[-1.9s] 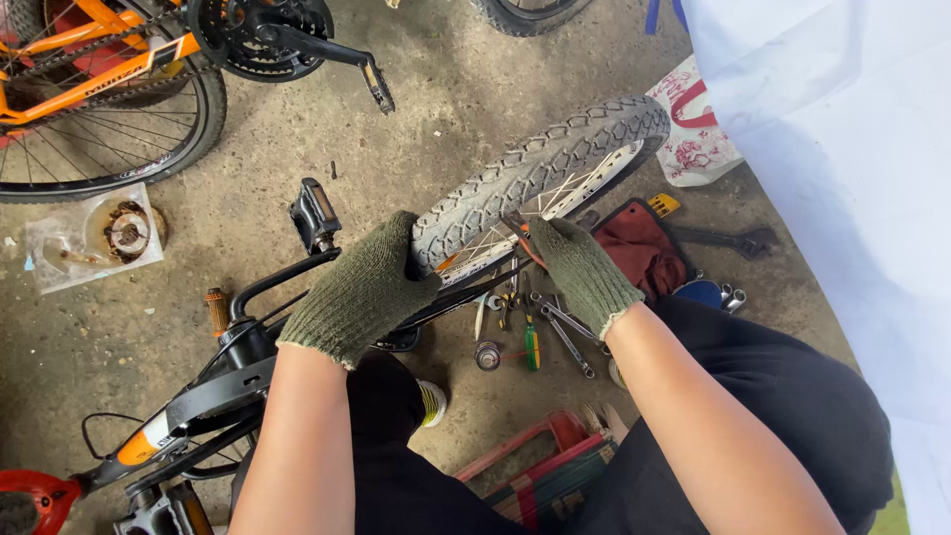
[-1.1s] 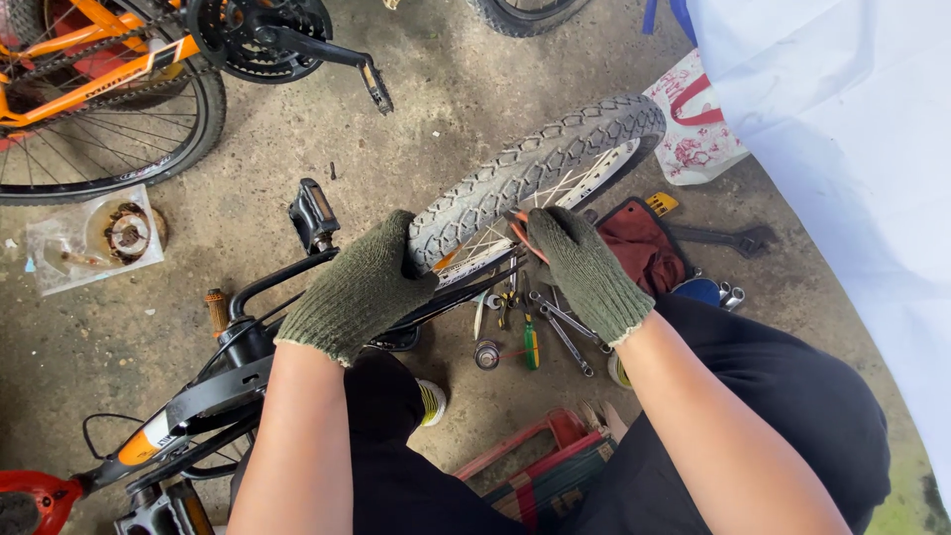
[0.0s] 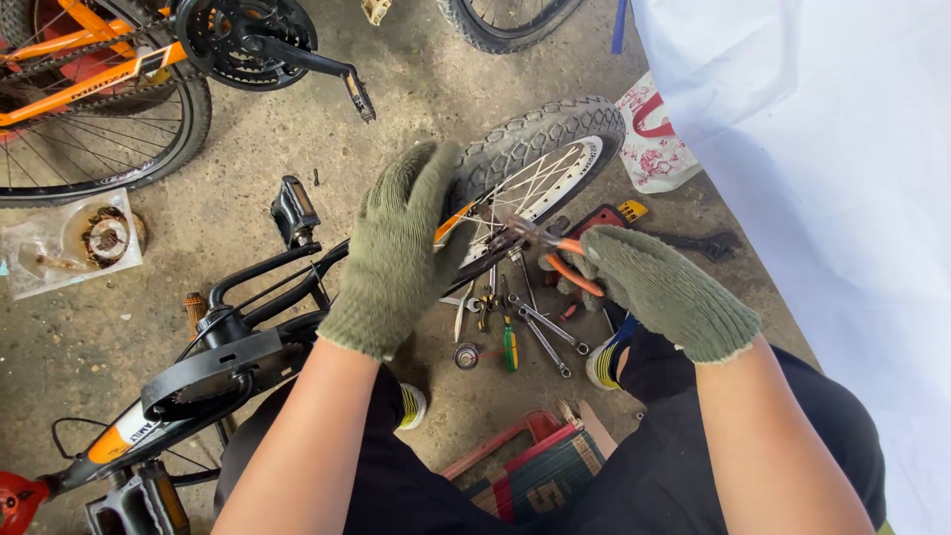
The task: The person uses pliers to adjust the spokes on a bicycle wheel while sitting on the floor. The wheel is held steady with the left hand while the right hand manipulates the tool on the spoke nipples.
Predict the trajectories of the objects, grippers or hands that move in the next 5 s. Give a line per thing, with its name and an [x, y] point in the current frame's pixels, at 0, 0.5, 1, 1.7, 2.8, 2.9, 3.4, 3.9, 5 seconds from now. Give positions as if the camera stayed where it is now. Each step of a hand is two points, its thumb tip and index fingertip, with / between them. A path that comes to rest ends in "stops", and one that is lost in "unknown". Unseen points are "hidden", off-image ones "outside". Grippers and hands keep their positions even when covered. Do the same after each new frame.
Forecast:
orange-handled pliers: [562, 253] [526, 238] stops
left hand: [466, 226]/[463, 148] [420, 241]/[418, 162] [412, 264]/[420, 195] [415, 258]/[420, 194] stops
right hand: [607, 263]/[590, 247] [559, 208]/[531, 232] [553, 215]/[531, 239] [536, 208]/[523, 225] [557, 283]/[537, 210] [564, 270]/[537, 214] [536, 211]/[523, 228] [551, 266]/[535, 213] [538, 229]/[525, 231]

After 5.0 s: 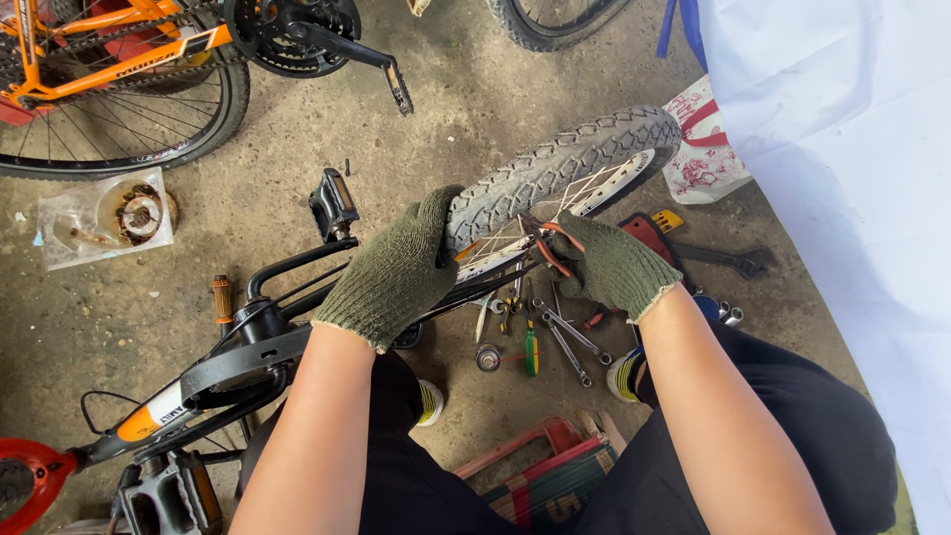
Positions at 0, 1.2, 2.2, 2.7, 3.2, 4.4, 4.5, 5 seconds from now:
left hand: [445, 262]/[456, 195] [443, 262]/[454, 194] [444, 259]/[454, 194] [450, 254]/[453, 189] [462, 234]/[449, 170] [450, 260]/[463, 197] stops
right hand: [564, 235]/[550, 236] [568, 238]/[551, 226] [580, 232]/[561, 231] [582, 241]/[556, 236] [559, 248]/[554, 231] [562, 216]/[567, 243] [561, 219]/[560, 239] [559, 231]/[554, 244]

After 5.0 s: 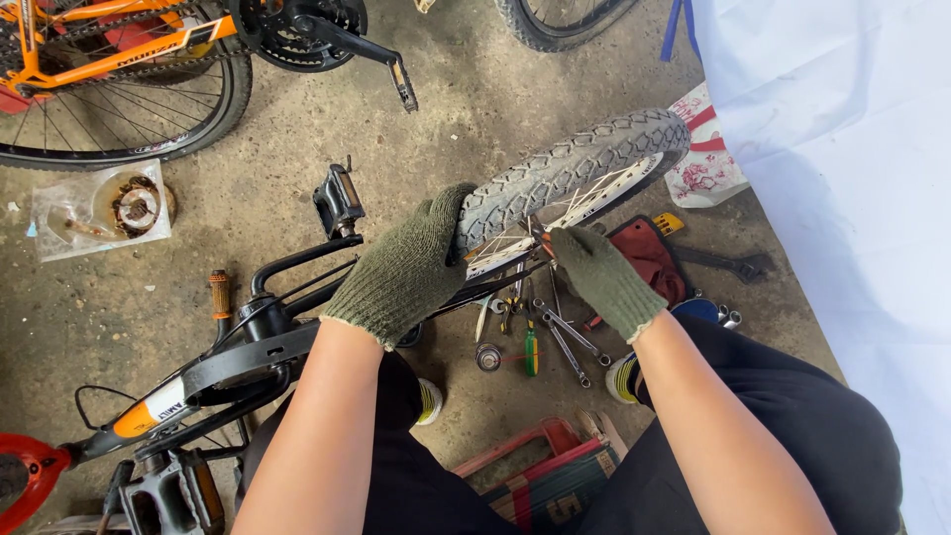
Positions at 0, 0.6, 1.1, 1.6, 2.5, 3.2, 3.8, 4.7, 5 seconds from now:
orange-handled pliers: [545, 242] [547, 247] [550, 249] [553, 251] [552, 249] [555, 256] [548, 247] [527, 235] [526, 231]
white-rimmed bicycle wheel with grey tyre: [560, 204] [560, 206] [559, 205] [560, 204] [561, 200] [564, 205] [535, 218] stops
left hand: [453, 259]/[467, 194] [452, 258]/[467, 195] [452, 257]/[467, 194] [454, 260]/[470, 196] [457, 257]/[474, 192] [464, 249]/[475, 183] [557, 262]/[544, 268] [538, 232]/[558, 244] [531, 238]/[553, 246]
right hand: [561, 231]/[555, 244] [584, 234]/[564, 249] [577, 254]/[559, 236] [575, 256]/[559, 245] [573, 232]/[553, 239] [580, 244]/[557, 247] [565, 243]/[545, 244] [558, 264]/[546, 256] [556, 278]/[547, 267]

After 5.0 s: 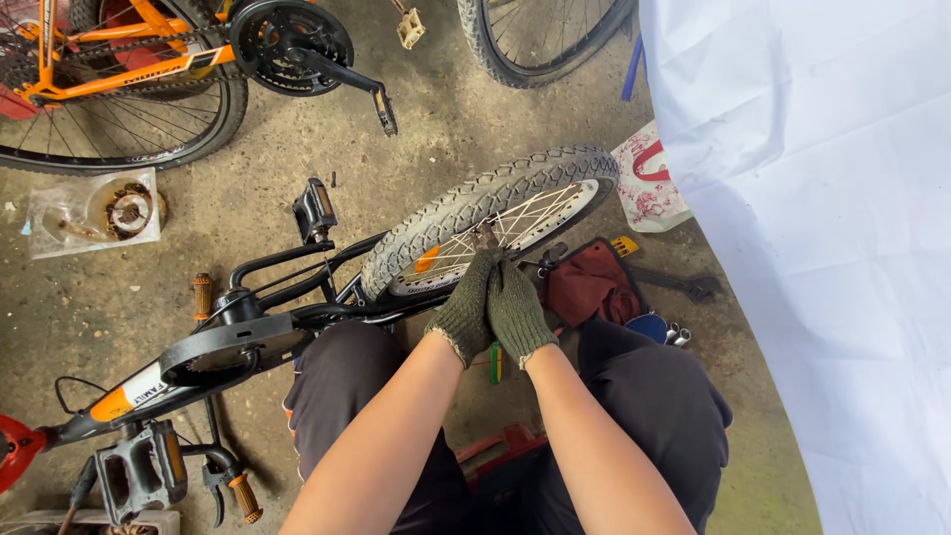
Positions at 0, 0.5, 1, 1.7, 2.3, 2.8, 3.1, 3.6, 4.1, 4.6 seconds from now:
orange-handled pliers: [492, 245] [494, 251] [494, 255] [545, 299] [567, 302] [521, 277] [510, 272] [512, 265] stops
white-rimmed bicycle wheel with grey tyre: [490, 226] [490, 226] [490, 226] [490, 226] [490, 226] [508, 231] stops
left hand: [493, 250]/[516, 260] [502, 251]/[513, 264] [508, 243]/[509, 259] [524, 273]/[517, 263] [506, 321]/[512, 304] [478, 282]/[454, 256] [470, 258]/[459, 256] [495, 275]/[478, 255] [490, 270]/[478, 249] [500, 254]/[476, 254]
right hand: [517, 289]/[511, 279] [500, 289]/[497, 277] [497, 288]/[495, 272] [567, 293]/[548, 297] [588, 314]/[573, 324] [549, 277]/[533, 283] [504, 313]/[507, 267] [503, 298]/[508, 261] [507, 299]/[512, 263] [531, 264]/[512, 267]

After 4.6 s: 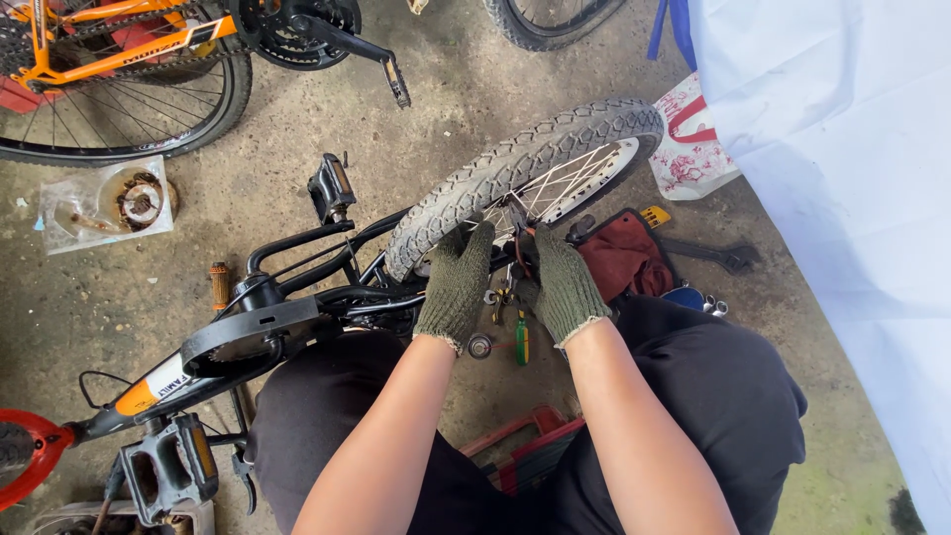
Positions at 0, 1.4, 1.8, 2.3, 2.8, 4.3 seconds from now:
left hand: [511, 220]/[486, 223] [494, 248]/[491, 231] [489, 236]/[490, 230] [500, 223]/[485, 226] [496, 224]/[483, 225] [531, 216]/[531, 240]
right hand: [545, 231]/[524, 235] [533, 225]/[532, 252] [523, 220]/[528, 239] [517, 227]/[518, 241] [557, 229]/[534, 241] [519, 251]/[518, 244]

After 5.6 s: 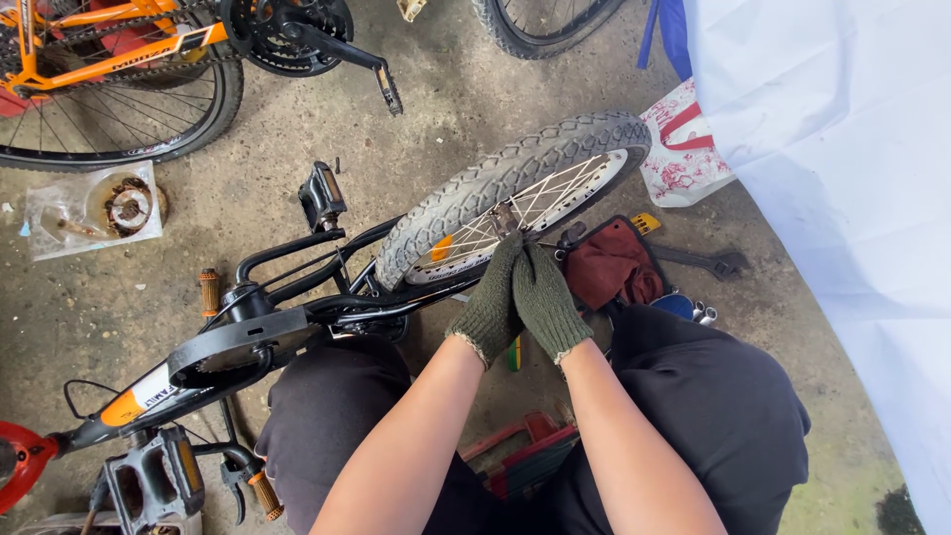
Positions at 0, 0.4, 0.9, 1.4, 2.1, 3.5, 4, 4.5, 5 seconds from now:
orange-handled pliers: [510, 227] [509, 229] [508, 229] [510, 224] [509, 216] [528, 236] [526, 227] stops
left hand: [511, 238]/[536, 248] [503, 247]/[527, 252] [502, 246]/[527, 249] [503, 240]/[530, 250] [527, 245]/[525, 233] [485, 235]/[473, 217] [501, 236]/[477, 214] [510, 238]/[481, 214] [511, 239]/[482, 213]
right hand: [518, 265]/[515, 250] [516, 270]/[516, 254] [516, 272]/[515, 253] [517, 271]/[517, 249] [532, 249]/[534, 262] [527, 255]/[534, 249] [525, 254]/[537, 247] [513, 256]/[529, 241] [516, 247]/[528, 248]

